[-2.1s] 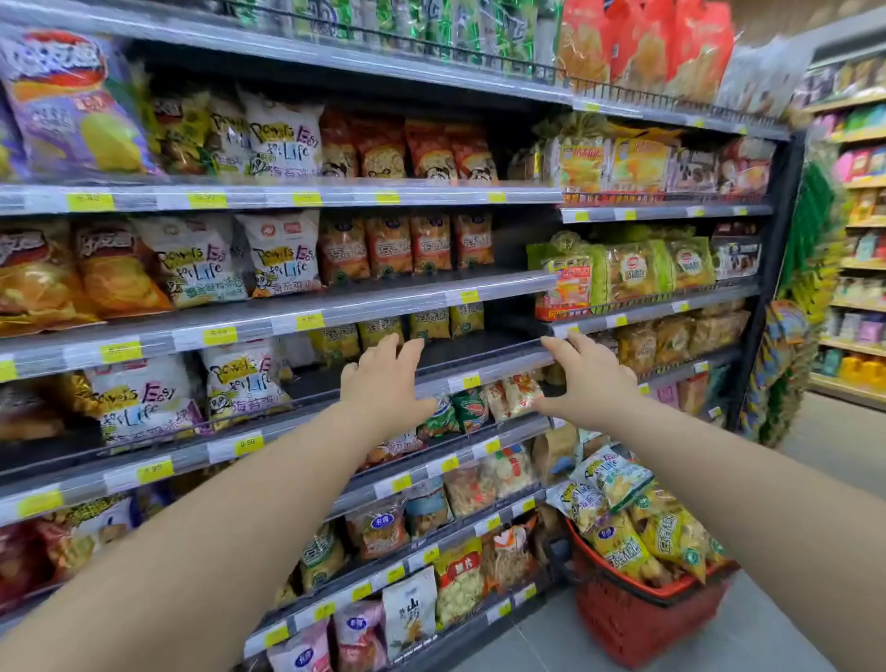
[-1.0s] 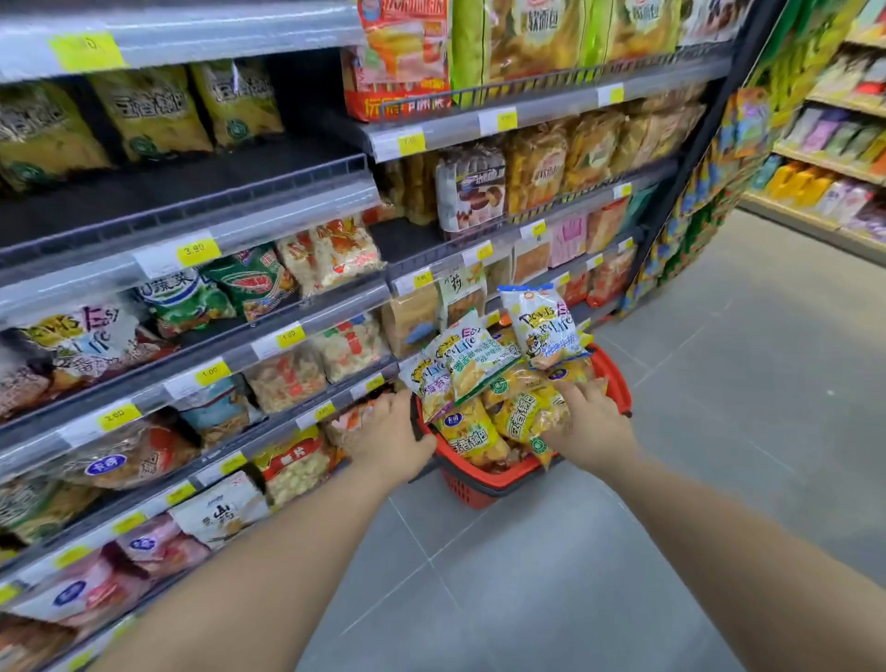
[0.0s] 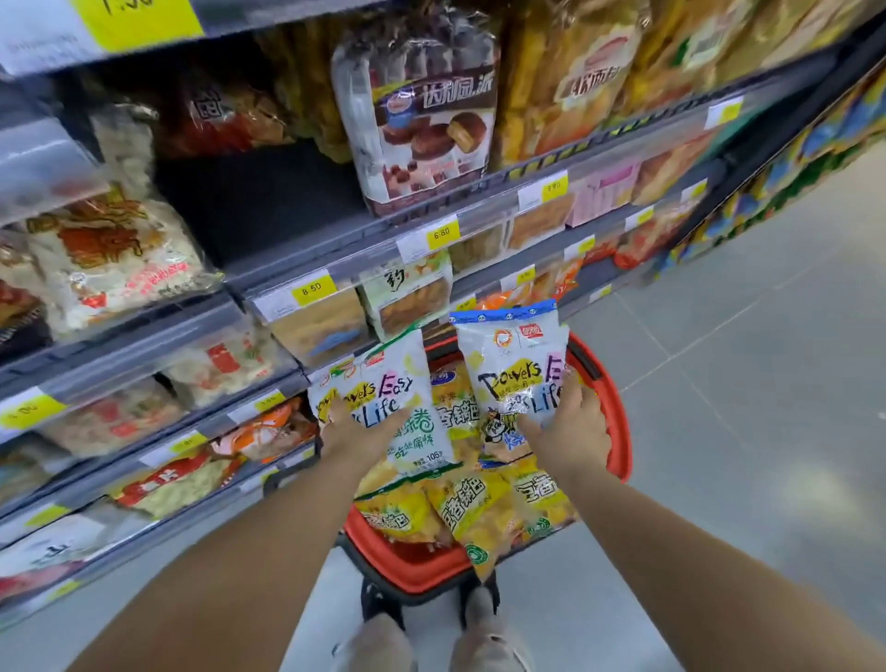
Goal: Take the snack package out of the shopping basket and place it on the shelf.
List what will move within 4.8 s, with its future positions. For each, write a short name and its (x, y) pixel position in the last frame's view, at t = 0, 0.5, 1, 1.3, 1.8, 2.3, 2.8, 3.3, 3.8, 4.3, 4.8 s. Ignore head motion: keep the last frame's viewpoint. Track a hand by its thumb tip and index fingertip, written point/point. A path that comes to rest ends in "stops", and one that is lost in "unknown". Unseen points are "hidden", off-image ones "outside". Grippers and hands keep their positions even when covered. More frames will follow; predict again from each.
white snack bag with green trim: (397, 413) (381, 426) (247, 469) outside hidden hidden hidden hidden hidden hidden hidden
white snack bag with blue trim: (515, 377) (511, 374) (425, 413) (25, 636) hidden hidden hidden hidden hidden hidden hidden
left hand: (409, 408)/(337, 395) (395, 426)/(329, 429) (269, 495)/(191, 458) outside unknown
right hand: (518, 416)/(566, 376) (499, 408)/(543, 353) (422, 440)/(477, 352) outside/(156, 474) unknown

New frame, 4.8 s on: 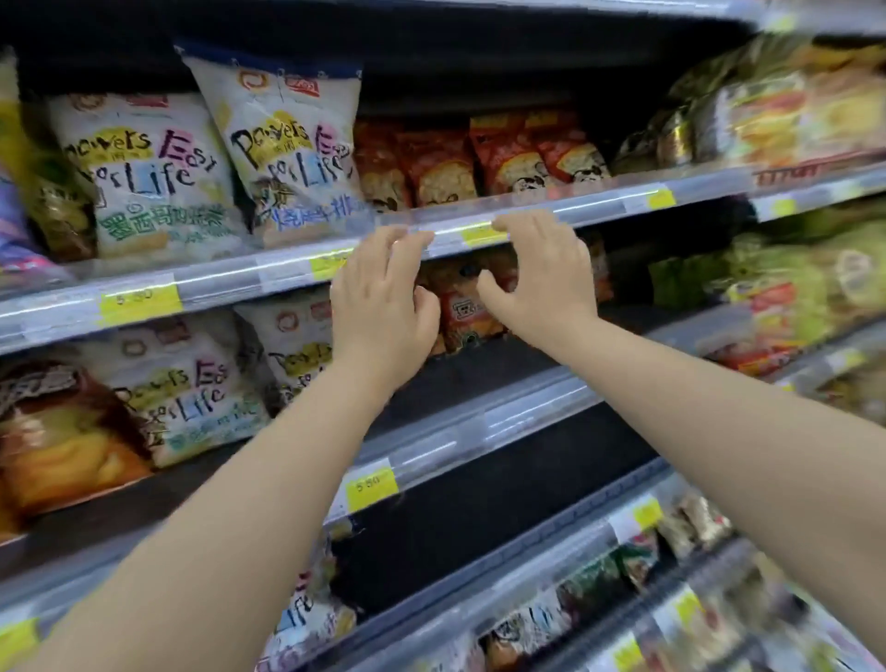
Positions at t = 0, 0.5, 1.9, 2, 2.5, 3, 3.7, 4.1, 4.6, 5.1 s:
white snack bag with purple trim: outside outside outside outside outside outside (863, 610) outside (702, 550) (434, 571)
white and yellow Hello Kitty snack bag: outside outside outside outside outside outside outside outside (840, 418) (610, 407)
left hand: (419, 290)/(419, 242) (732, 496)/(712, 427) outside/(858, 655) outside/(854, 660) (879, 667)/(823, 667) (852, 651)/outside (885, 589)/(812, 605) outside/(857, 588) (781, 534)/(641, 576) (469, 547)/(360, 605)
right hand: (482, 273)/(495, 229) (824, 513)/(836, 435) outside outside outside outside outside outside (837, 430)/(807, 358) (603, 412)/(591, 333)

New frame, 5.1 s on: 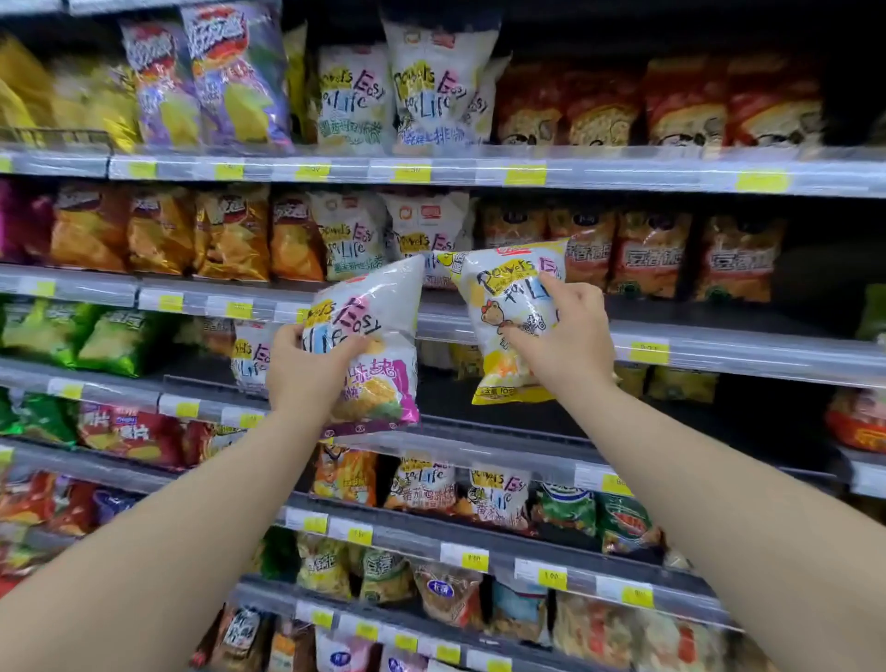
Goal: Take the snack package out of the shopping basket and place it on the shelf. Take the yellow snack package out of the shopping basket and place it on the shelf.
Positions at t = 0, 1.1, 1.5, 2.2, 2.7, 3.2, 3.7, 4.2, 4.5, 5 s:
white snack bag with purple trim: (363, 346) (318, 242) (333, 242) (315, 240) (332, 251) hidden hidden hidden hidden hidden
white and yellow Hello Kitty snack bag: (515, 321) (421, 247) stops
left hand: (367, 332)/(318, 330) (313, 226)/(283, 215) (347, 250)/(306, 217) (364, 263)/(353, 223) (467, 372)/(488, 332) (615, 631)/(644, 566) outside outside outside outside
right hand: (507, 322)/(542, 270) (384, 262)/(413, 246) (394, 264)/(409, 252) (389, 266)/(402, 262) (506, 397)/(547, 370) outside outside outside outside outside

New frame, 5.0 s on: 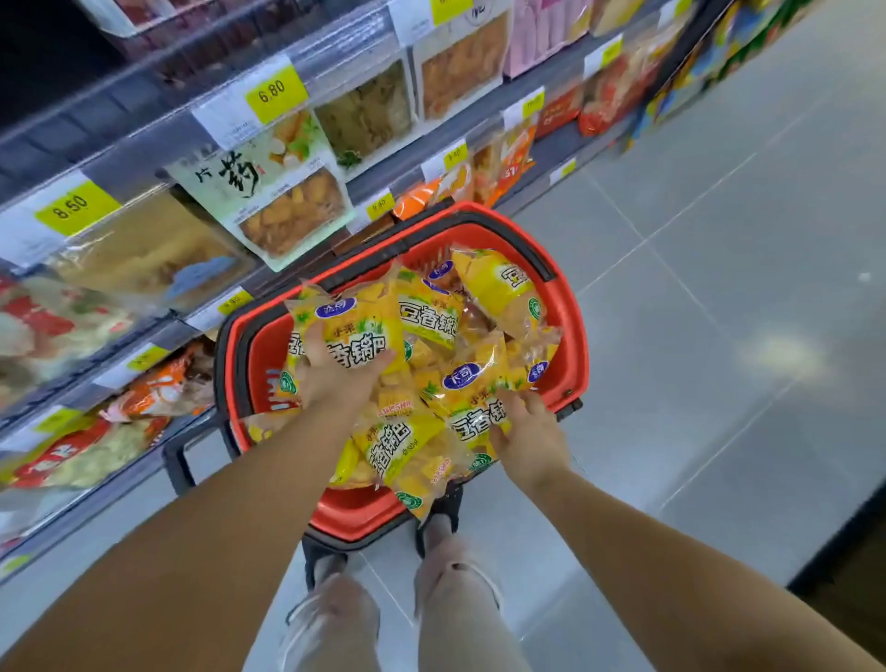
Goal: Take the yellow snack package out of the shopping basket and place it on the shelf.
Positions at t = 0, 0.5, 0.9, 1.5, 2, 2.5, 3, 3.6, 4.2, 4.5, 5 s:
yellow snack bag: (349, 339) (308, 364) (182, 405) hidden hidden hidden hidden hidden hidden hidden hidden
yellow snack bag: (471, 402) (463, 382) (438, 360) outside hidden hidden hidden hidden hidden hidden hidden
left hand: (393, 347)/(319, 320) (327, 366)/(246, 342) (192, 420)/(68, 368) unknown
right hand: (493, 422)/(500, 384) (455, 411)/(477, 341) (433, 404)/(479, 308) unknown

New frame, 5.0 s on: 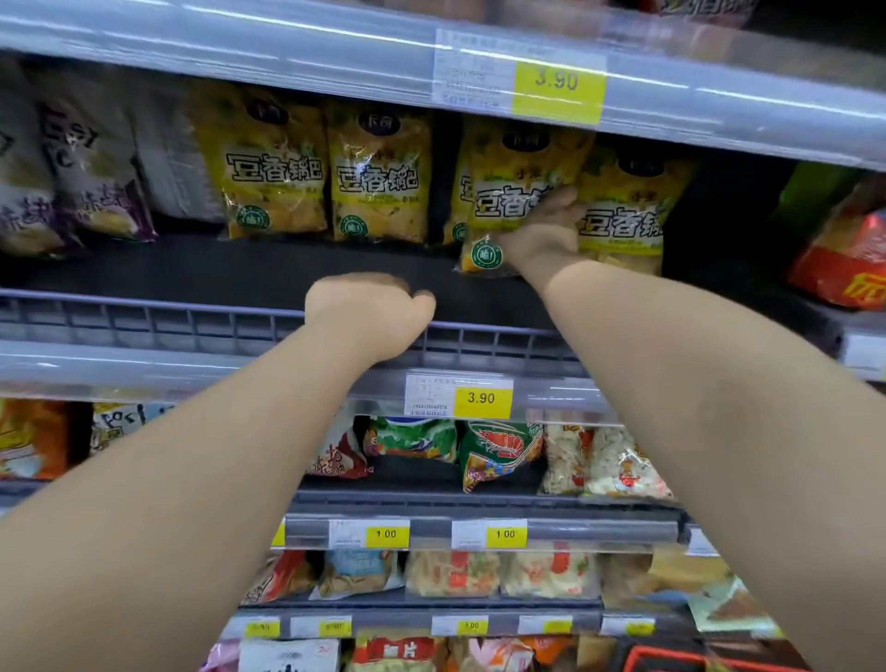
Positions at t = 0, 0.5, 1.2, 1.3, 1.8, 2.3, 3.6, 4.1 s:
left hand: (417, 280)/(389, 313) (430, 293)/(420, 273) outside/(718, 634) outside outside outside outside outside
right hand: (488, 230)/(566, 195) (521, 260)/(578, 236) outside outside outside outside outside outside

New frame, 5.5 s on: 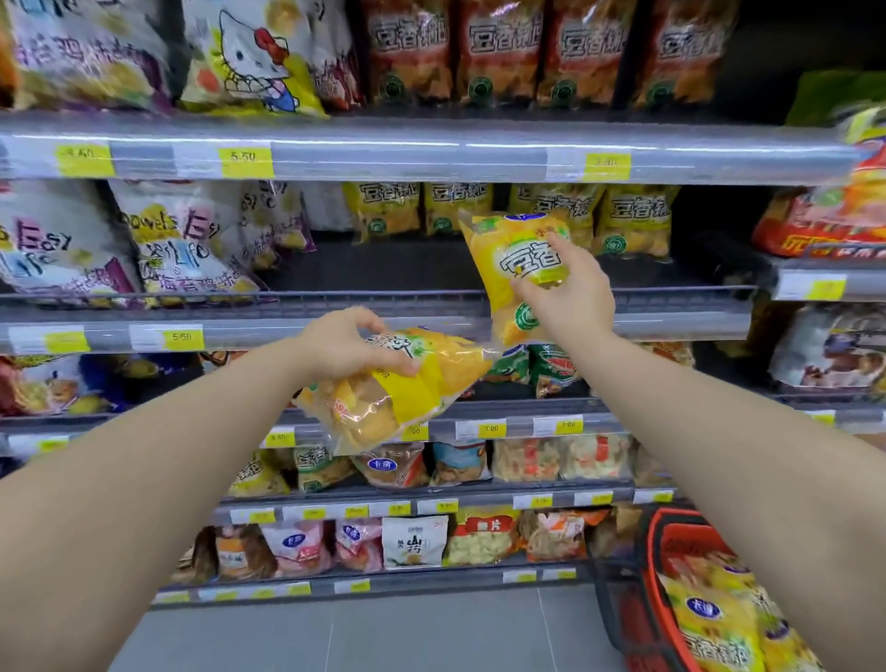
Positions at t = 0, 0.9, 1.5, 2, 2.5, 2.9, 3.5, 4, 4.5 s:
yellow snack bag: (395, 381) (418, 405) (426, 371) (418, 374) (397, 393) (417, 379) (386, 347) (400, 251) (391, 200)
yellow snack bag: (523, 270) (467, 221) (470, 210) (470, 200) (463, 210) stops
left hand: (421, 362)/(395, 334) (429, 402)/(420, 299) (431, 352)/(430, 303) (425, 357)/(424, 308) (419, 373)/(378, 362) (432, 351)/(420, 373) (386, 329)/(388, 346) (337, 309)/(329, 270) (349, 323)/(324, 304)
right hand: (516, 275)/(550, 231) (451, 223)/(510, 196) (457, 216)/(514, 200) (439, 220)/(506, 214) (461, 296)/(482, 320) (393, 396)/(445, 371) (386, 368)/(439, 333) (389, 272)/(441, 249) (370, 222)/(430, 194)

